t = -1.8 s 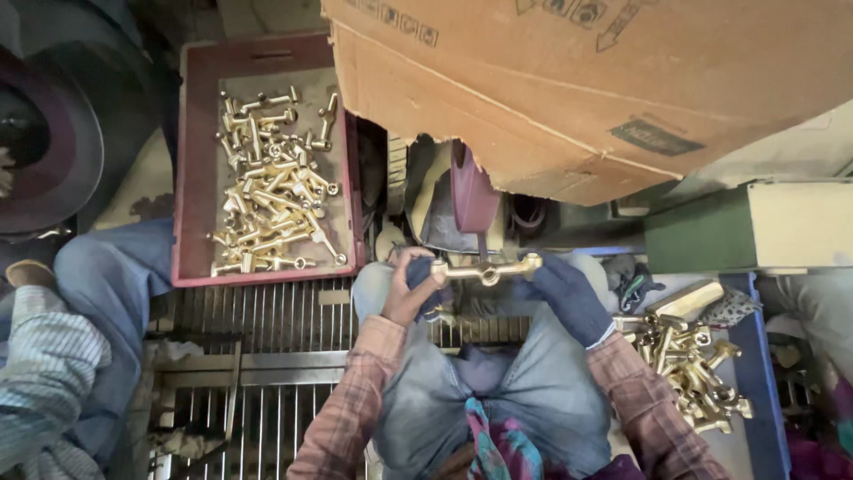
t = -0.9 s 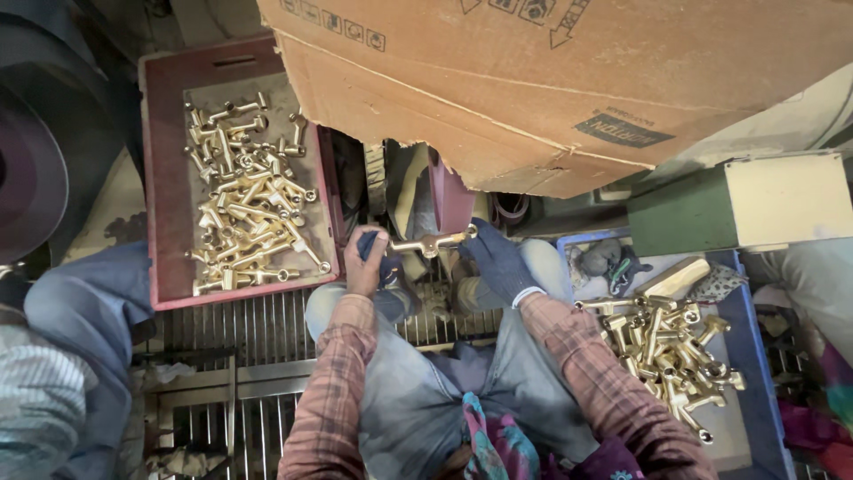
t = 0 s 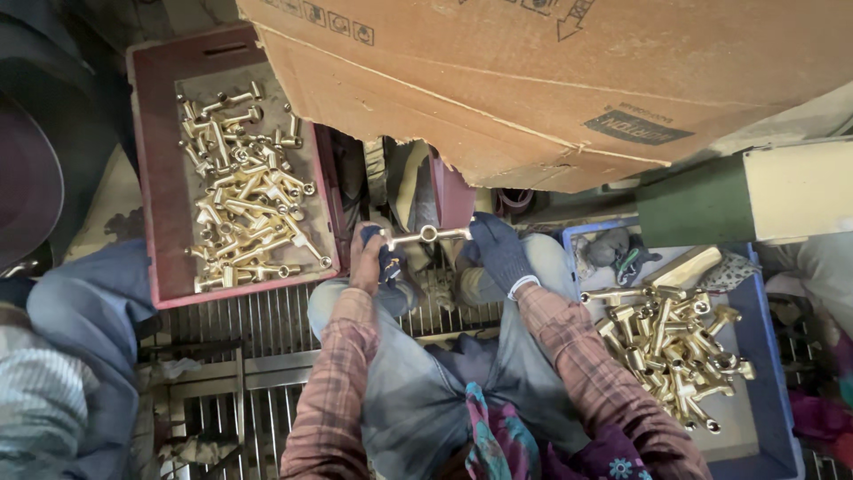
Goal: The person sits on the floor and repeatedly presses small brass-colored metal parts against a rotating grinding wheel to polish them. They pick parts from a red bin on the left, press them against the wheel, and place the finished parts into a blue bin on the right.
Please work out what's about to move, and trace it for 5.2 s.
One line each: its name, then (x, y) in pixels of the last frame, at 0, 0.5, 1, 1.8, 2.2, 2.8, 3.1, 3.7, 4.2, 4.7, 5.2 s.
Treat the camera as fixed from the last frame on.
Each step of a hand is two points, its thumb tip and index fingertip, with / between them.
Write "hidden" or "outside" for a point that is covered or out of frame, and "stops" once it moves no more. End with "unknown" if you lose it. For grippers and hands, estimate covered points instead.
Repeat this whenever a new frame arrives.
brass faucet body fitting: (428, 235) (429, 231) (426, 251) (427, 232) (427, 232) (475, 360) (464, 334) (492, 288) (476, 258) (479, 236) (476, 228)
dark blue cloth pad: (378, 249) (387, 255) (369, 265) (379, 250) (384, 259) (331, 341) (373, 396) (361, 390) (416, 268) (430, 257) (434, 256)
left hand: (381, 237)/(379, 228) (383, 230)/(387, 234) (372, 250)/(372, 246) (382, 223)/(390, 223) (375, 222)/(392, 230) (356, 345)/(322, 320) (397, 405)/(368, 378) (365, 383)/(353, 365) (410, 241)/(420, 242) (418, 226)/(423, 231) (417, 222)/(422, 220)
right hand: (475, 225)/(468, 222) (479, 217)/(470, 228) (478, 246)/(469, 241) (477, 225)/(472, 214) (473, 213)/(470, 235) (453, 346)/(437, 344) (473, 386)/(467, 369) (524, 303)/(522, 278) (513, 261)/(511, 239) (505, 237)/(510, 218) (496, 222)/(498, 219)

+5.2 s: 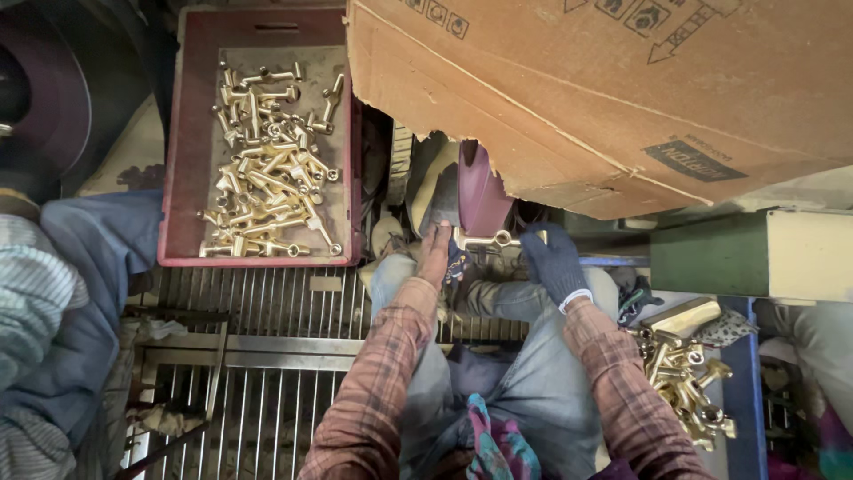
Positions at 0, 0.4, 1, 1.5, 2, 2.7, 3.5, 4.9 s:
brass faucet body fitting: (501, 239) (502, 239) (514, 255) (505, 238) (501, 238) (458, 246) (454, 230) (455, 241)
dark blue cloth pad: (453, 259) (458, 261) (455, 275) (453, 249) (450, 254) (399, 246) (405, 244) (404, 257)
left hand: (443, 222)/(447, 222) (447, 223)/(455, 228) (447, 240)/(453, 242) (444, 215)/(448, 221) (449, 219)/(463, 238) (421, 246)/(409, 229) (414, 210)/(413, 223) (415, 234)/(416, 243)
right hand: (525, 235)/(526, 233) (528, 231)/(524, 236) (543, 255)/(544, 247) (527, 239)/(538, 224) (519, 230)/(521, 245) (505, 252)/(505, 234) (505, 228)/(495, 236) (509, 234)/(500, 258)

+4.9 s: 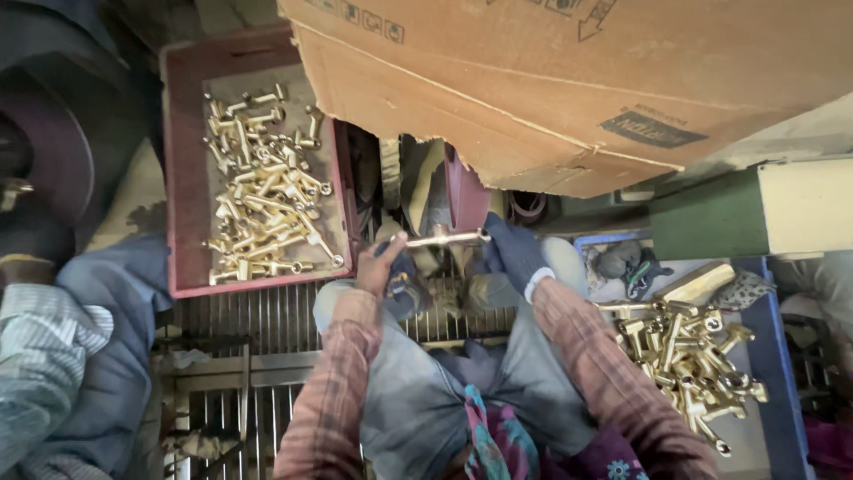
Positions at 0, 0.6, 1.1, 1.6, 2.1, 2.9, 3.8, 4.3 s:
brass faucet body fitting: (441, 239) (483, 255) (486, 233) (485, 232) (484, 231) (494, 237) (484, 231) (462, 258)
dark blue cloth pad: (395, 261) (427, 271) (438, 253) (446, 254) (450, 255) (441, 258) (442, 256) (397, 270)
left hand: (401, 237)/(405, 245) (420, 239)/(432, 238) (421, 222)/(431, 218) (427, 218)/(443, 226) (430, 223)/(451, 230) (426, 227)/(434, 228) (430, 221)/(450, 234) (424, 272)/(408, 249)
right hand: (492, 224)/(487, 249) (522, 248)/(519, 241) (517, 231)/(520, 216) (511, 220)/(511, 222) (511, 216)/(511, 227) (521, 242)/(531, 219) (503, 214)/(508, 234) (515, 262)/(504, 233)

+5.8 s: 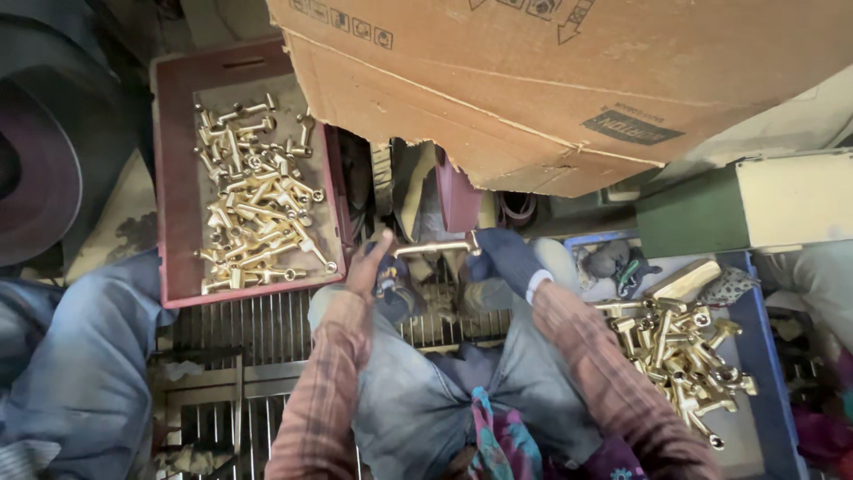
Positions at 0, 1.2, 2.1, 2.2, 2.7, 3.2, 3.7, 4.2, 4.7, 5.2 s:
brass faucet body fitting: (433, 247) (412, 255) (286, 207) stops
brass faucet body fitting: (617, 307) (617, 307) (652, 329) (646, 318) (580, 294) (486, 252) (480, 241) (477, 238) (479, 235) (492, 251)
dark blue cloth pad: (384, 265) (356, 251) (382, 327) (382, 334) (426, 291) (430, 266) (442, 261) (442, 262) (445, 261) (441, 278)
left hand: (388, 236)/(390, 246) (373, 235)/(370, 233) (396, 325)/(376, 314) (394, 326)/(376, 313) (429, 280)/(428, 270) (425, 239)/(434, 242) (424, 232)/(427, 229) (425, 233)/(433, 235) (432, 237)/(439, 235) (429, 248)/(433, 242)
right hand: (480, 235)/(470, 247) (477, 251)/(472, 269) (607, 304)/(605, 302) (618, 301)/(622, 289) (610, 304)/(607, 288) (516, 251)/(518, 227) (505, 234)/(509, 219) (500, 226)/(501, 233) (502, 220)/(504, 234) (521, 246)/(521, 240)

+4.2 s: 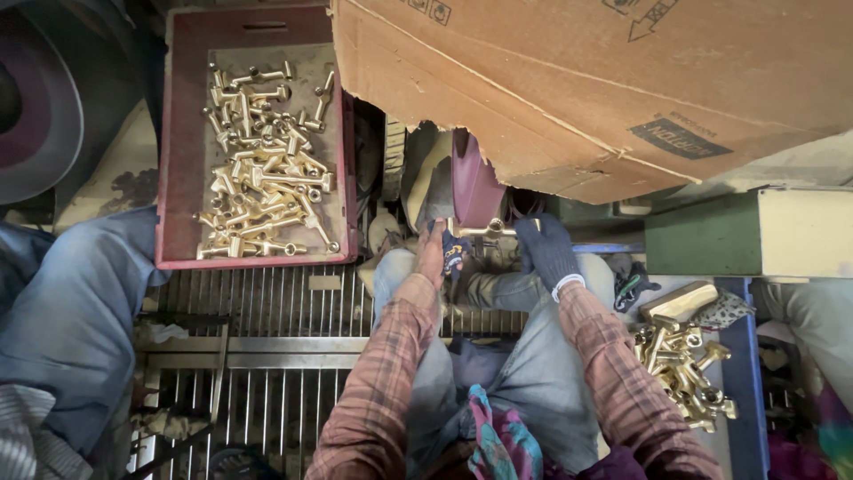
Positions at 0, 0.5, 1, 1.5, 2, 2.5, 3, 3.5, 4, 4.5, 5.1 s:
brass faucet body fitting: (494, 231) (496, 228) (509, 246) (502, 230) (496, 221) (494, 262) (452, 238) (451, 230) (450, 226) (451, 223) (452, 219)
dark blue cloth pad: (453, 251) (455, 250) (452, 267) (448, 240) (454, 246) (425, 267) (392, 236) (394, 228) (397, 227) (399, 229) (402, 236)
left hand: (440, 220)/(447, 223) (445, 224)/(452, 224) (443, 235)/(447, 230) (441, 211)/(445, 212) (441, 214)/(455, 223) (438, 261)/(433, 242) (413, 238)/(400, 216) (414, 220)/(405, 211) (411, 207)/(407, 210) (414, 210)/(410, 213) (410, 201)/(411, 214)
right hand: (520, 222)/(520, 229) (523, 216)/(521, 230) (539, 244)/(539, 239) (528, 231)/(536, 215) (519, 216)/(520, 228) (537, 271)/(528, 257) (497, 242)/(499, 213) (492, 231)/(496, 213) (494, 227)/(494, 216) (495, 220)/(487, 214) (502, 212)/(489, 217)

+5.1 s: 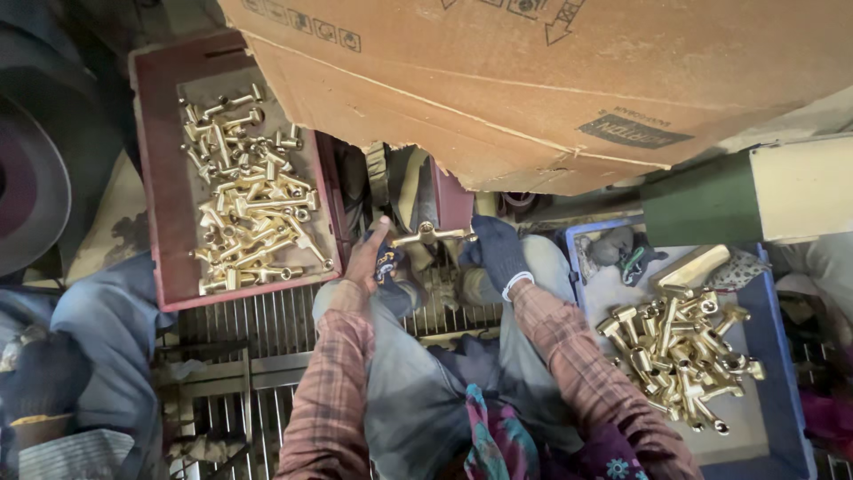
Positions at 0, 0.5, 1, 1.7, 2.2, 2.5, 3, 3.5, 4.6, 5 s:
brass faucet body fitting: (426, 233) (425, 233) (430, 262) (423, 234) (457, 266) (469, 256) (476, 232) stops
dark blue cloth pad: (382, 256) (382, 257) (371, 274) (379, 260) (403, 294) (414, 271) (432, 253) (439, 252) (441, 255) (443, 261)
left hand: (384, 220)/(389, 231) (374, 210)/(386, 239) (387, 267)/(381, 251) (384, 234)/(387, 228) (390, 263)/(399, 262) (401, 242)/(413, 240) (411, 223)/(416, 219) (415, 222)/(424, 222) (420, 224)/(429, 223) (426, 229)/(440, 233)
right hand: (477, 219)/(465, 225) (472, 217)/(462, 234) (484, 258)/(473, 241) (466, 223)/(465, 239) (491, 263)/(493, 256) (502, 251)/(501, 245) (502, 233)/(506, 217) (500, 225)/(505, 212) (499, 213)/(505, 230) (498, 215)/(500, 227)

